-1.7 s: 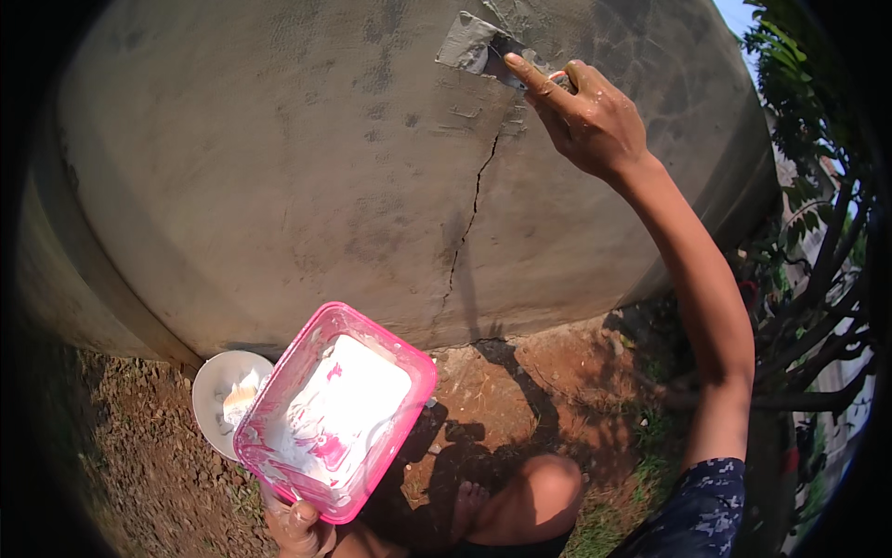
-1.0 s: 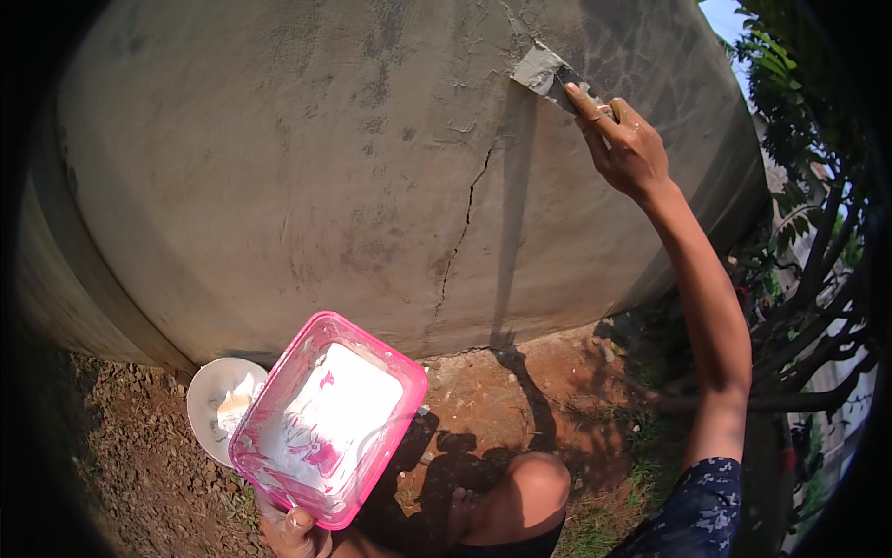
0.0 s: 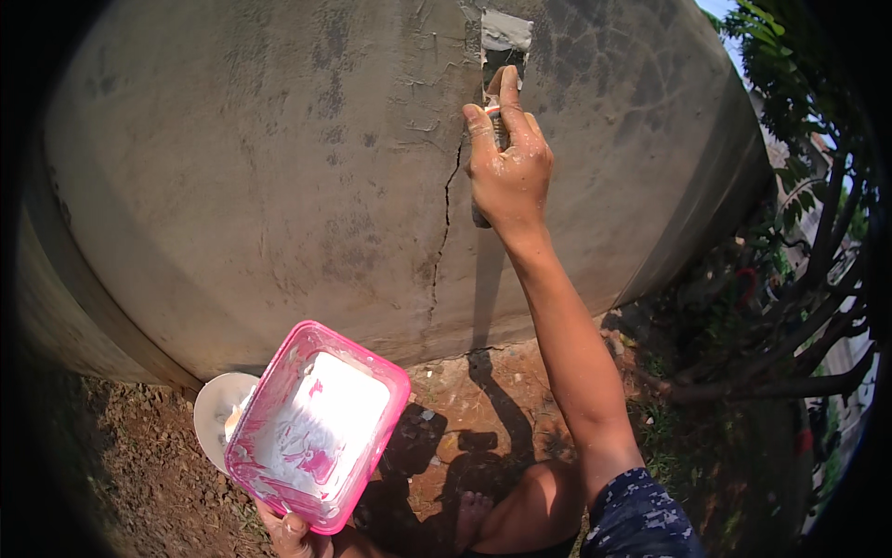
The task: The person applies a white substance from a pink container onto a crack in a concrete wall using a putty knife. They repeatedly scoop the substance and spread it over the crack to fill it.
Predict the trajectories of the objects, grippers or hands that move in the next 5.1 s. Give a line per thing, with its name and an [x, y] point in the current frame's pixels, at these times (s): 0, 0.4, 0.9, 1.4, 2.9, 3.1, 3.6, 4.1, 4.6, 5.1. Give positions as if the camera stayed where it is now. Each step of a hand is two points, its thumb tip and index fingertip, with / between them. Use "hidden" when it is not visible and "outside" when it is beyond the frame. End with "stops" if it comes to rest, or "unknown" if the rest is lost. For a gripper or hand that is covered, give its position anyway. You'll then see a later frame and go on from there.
pink plastic container: [316, 427] [307, 433] [311, 425] [298, 425] [303, 430] [308, 428] [332, 428] [352, 435] [360, 429] [321, 431]
putty knife: [499, 86] [465, 81] [428, 126] [440, 152] [455, 179] [414, 220] [471, 406] [398, 436] [411, 468] [478, 228]
left hand: [289, 511]/[264, 465] [280, 525]/[265, 482] [271, 521]/[264, 466] [269, 524]/[259, 469] [258, 521]/[262, 474] [273, 527]/[262, 475] [371, 523]/[265, 456] [397, 530]/[279, 450] [387, 524]/[293, 443] [314, 525]/[255, 467]
right hand: [466, 108]/[503, 67] [425, 95]/[481, 72] [396, 129]/[441, 111] [419, 147]/[467, 115] [423, 202]/[462, 175] [401, 228]/[433, 184] [508, 433]/[472, 387] [449, 461]/[400, 419] [457, 487]/[408, 444] [450, 265]/[485, 219]

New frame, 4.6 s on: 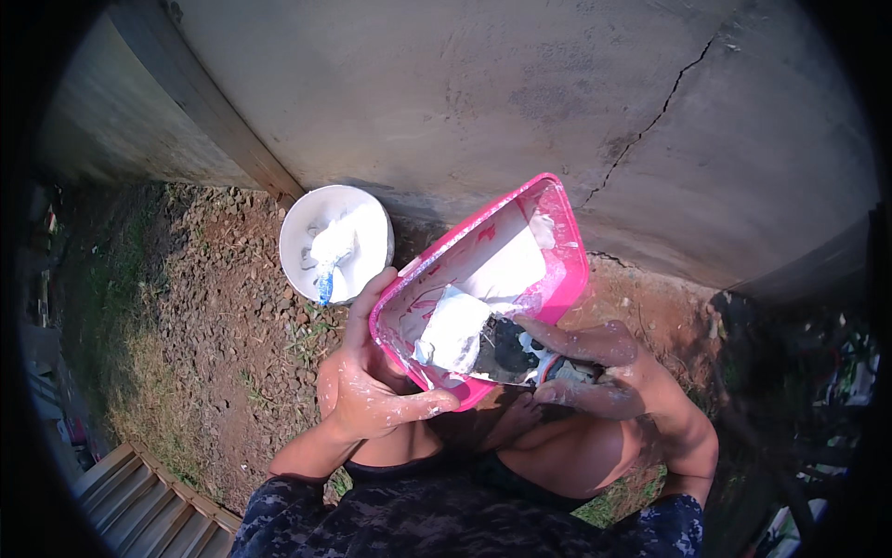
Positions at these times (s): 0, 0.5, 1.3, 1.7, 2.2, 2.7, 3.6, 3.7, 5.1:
pink plastic container: [479, 286] [427, 272] [422, 274] [404, 274] hidden hidden hidden hidden hidden
putty knife: [516, 354] [691, 129] [665, 84] [699, 81] [647, 71] [635, 81] [740, 111] [739, 108] [757, 131]
left hand: [456, 409]/[389, 275] [371, 382]/[330, 291] [376, 407]/[330, 301] [347, 392]/[310, 297] unknown
right hand: [552, 399]/[527, 326] [651, 150]/[701, 124] [627, 98]/[677, 77] [645, 89]/[703, 84] [601, 74]/[660, 72] [597, 89]/[653, 81] [744, 136]/[740, 107] [744, 133]/[739, 101] [750, 146]/[752, 114]

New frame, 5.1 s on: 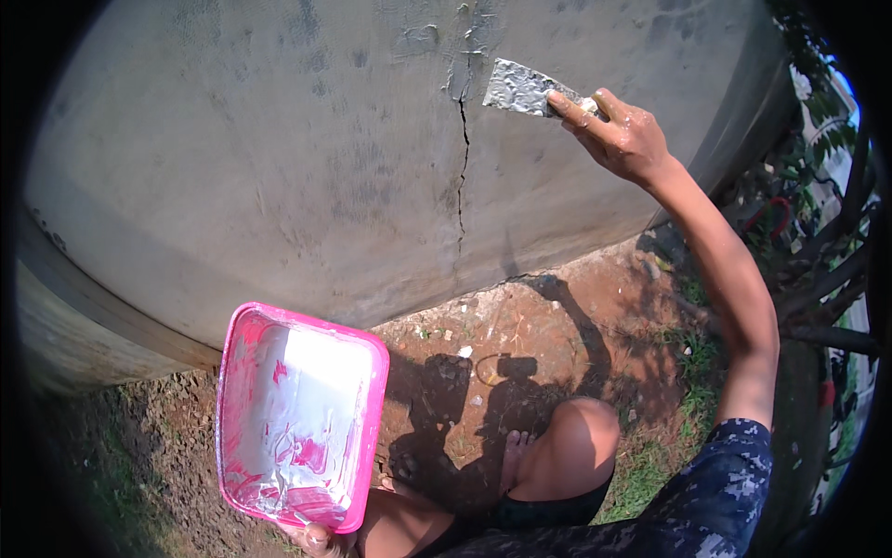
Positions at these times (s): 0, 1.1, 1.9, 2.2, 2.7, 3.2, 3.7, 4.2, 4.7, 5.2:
pink plastic container: hidden [257, 420] [261, 424] [260, 428] [277, 409] [314, 379] [312, 339] [435, 320] [466, 342] [441, 336]
putty knife: [560, 100] [426, 151] [402, 142] [400, 134] [371, 206] [472, 136] [446, 286] [545, 310] [493, 357] [489, 364]
right hand: [564, 118]/[543, 90] [397, 159]/[447, 130] [384, 146]/[431, 119] [375, 154]/[424, 120] [353, 211]/[373, 156] [472, 186]/[482, 123] [477, 319]/[458, 256] [587, 323]/[565, 282] [536, 362]/[511, 335] [525, 375]/[496, 337]

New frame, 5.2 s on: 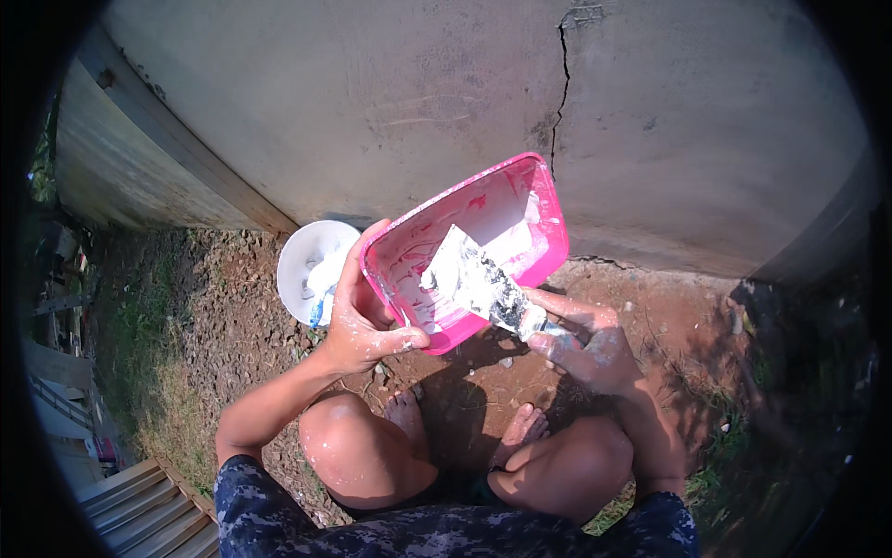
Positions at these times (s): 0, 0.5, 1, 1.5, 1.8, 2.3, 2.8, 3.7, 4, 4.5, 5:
pink plastic container: [467, 251] [310, 266] [311, 275] [317, 274] [315, 278] [318, 273] [288, 271] [309, 250] [365, 243] [424, 254] [437, 257]
putty knife: [507, 307] [604, 131] [610, 85] [626, 81] [631, 78] [632, 86] [542, 93] [440, 250] [479, 260] [482, 295] [461, 325]
left hand: [425, 342]/[384, 220] [257, 374]/[251, 321] [266, 387]/[252, 336] [269, 390]/[255, 342] [266, 391]/[253, 345] [271, 392]/[258, 344] [252, 404]/[256, 338] [304, 354]/[254, 278] [374, 349]/[294, 255] [422, 350]/[349, 268] [424, 356]/[362, 257]
right hand: [538, 337]/[530, 284] [593, 175]/[609, 136] [637, 126]/[610, 96] [662, 124]/[627, 91] [671, 119]/[631, 83] [656, 133]/[632, 92] [493, 132]/[553, 98] [441, 296]/[438, 235] [495, 291]/[493, 253] [500, 326]/[494, 293] [482, 350]/[474, 323]

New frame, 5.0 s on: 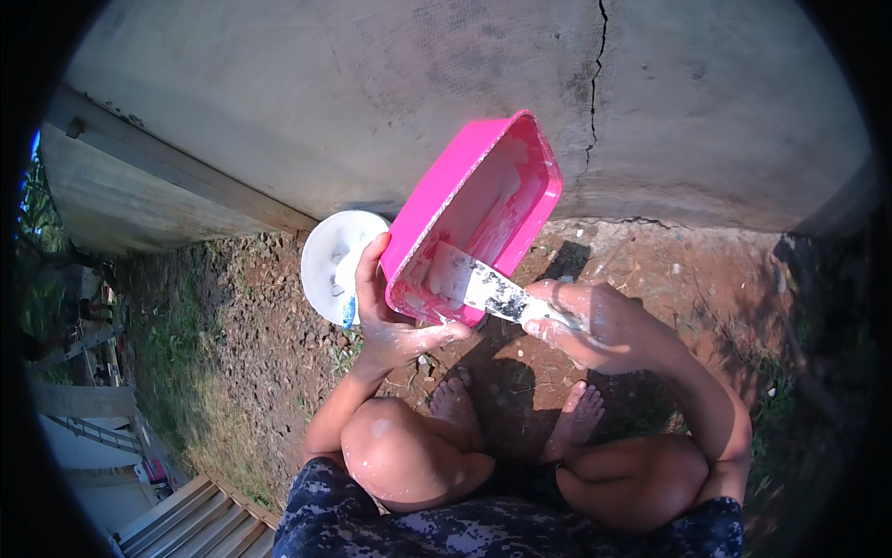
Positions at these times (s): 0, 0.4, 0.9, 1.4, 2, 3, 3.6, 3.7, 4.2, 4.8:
pink plastic container: [470, 219] [408, 210] [383, 199] [367, 216] [348, 220] [349, 217] [319, 220] [320, 218] [333, 227] [344, 228]
putty knife: [507, 300] [551, 239] [593, 52] [507, 24] [678, 105] [641, 73] [568, 43] [566, 68] [730, 91] [693, 39]
left hand: [466, 342]/[379, 230] [402, 317]/[348, 241] [359, 296]/[333, 241] [344, 300]/[317, 253] [324, 309]/[306, 265] [329, 306]/[311, 264] [308, 301]/[296, 261] [310, 300]/[297, 260] [318, 310]/[302, 277] [326, 314]/[307, 278]
right hand: [536, 327]/[523, 296] [580, 265]/[545, 231] [540, 92]/[601, 48] [462, 65]/[533, 24] [692, 129]/[670, 128] [606, 99]/[655, 70] [498, 67]/[578, 54] [520, 90]/[589, 75] [738, 109]/[731, 116] [712, 52]/[722, 80]

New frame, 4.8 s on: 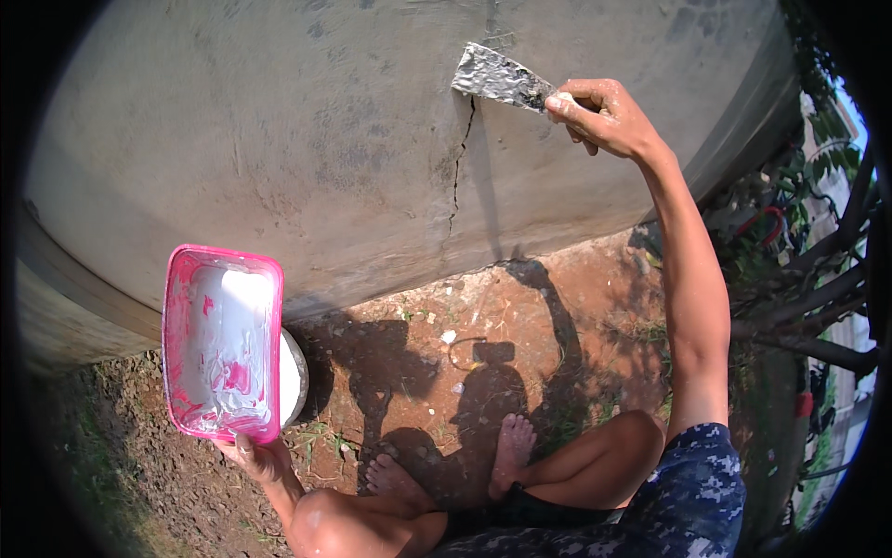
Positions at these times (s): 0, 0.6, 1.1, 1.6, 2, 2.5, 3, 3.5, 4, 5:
pink plastic container: [223, 345] [209, 346] [199, 347] [208, 348] [214, 347] [217, 348] [189, 359] [191, 347] [198, 351] [190, 360]
putty knife: [532, 93] [450, 172] [413, 147] [535, 167] [511, 184] [546, 143] [426, 143] [429, 179] [441, 142] [513, 118]
left hand: [235, 437]/[203, 402] [221, 435]/[194, 401] [210, 435]/[191, 398] [224, 438]/[198, 404] [229, 441]/[197, 409] [235, 445]/[200, 411] [208, 447]/[192, 408] [205, 435]/[193, 395] [213, 440]/[191, 400] [212, 445]/[194, 400]
right hand: [552, 104]/[561, 124] [402, 209]/[465, 177] [354, 177]/[428, 148] [543, 189]/[530, 175] [516, 192]/[512, 206] [532, 170]/[536, 151] [384, 163]/[444, 141] [398, 195]/[450, 164] [387, 173]/[443, 141] [474, 157]/[505, 107]

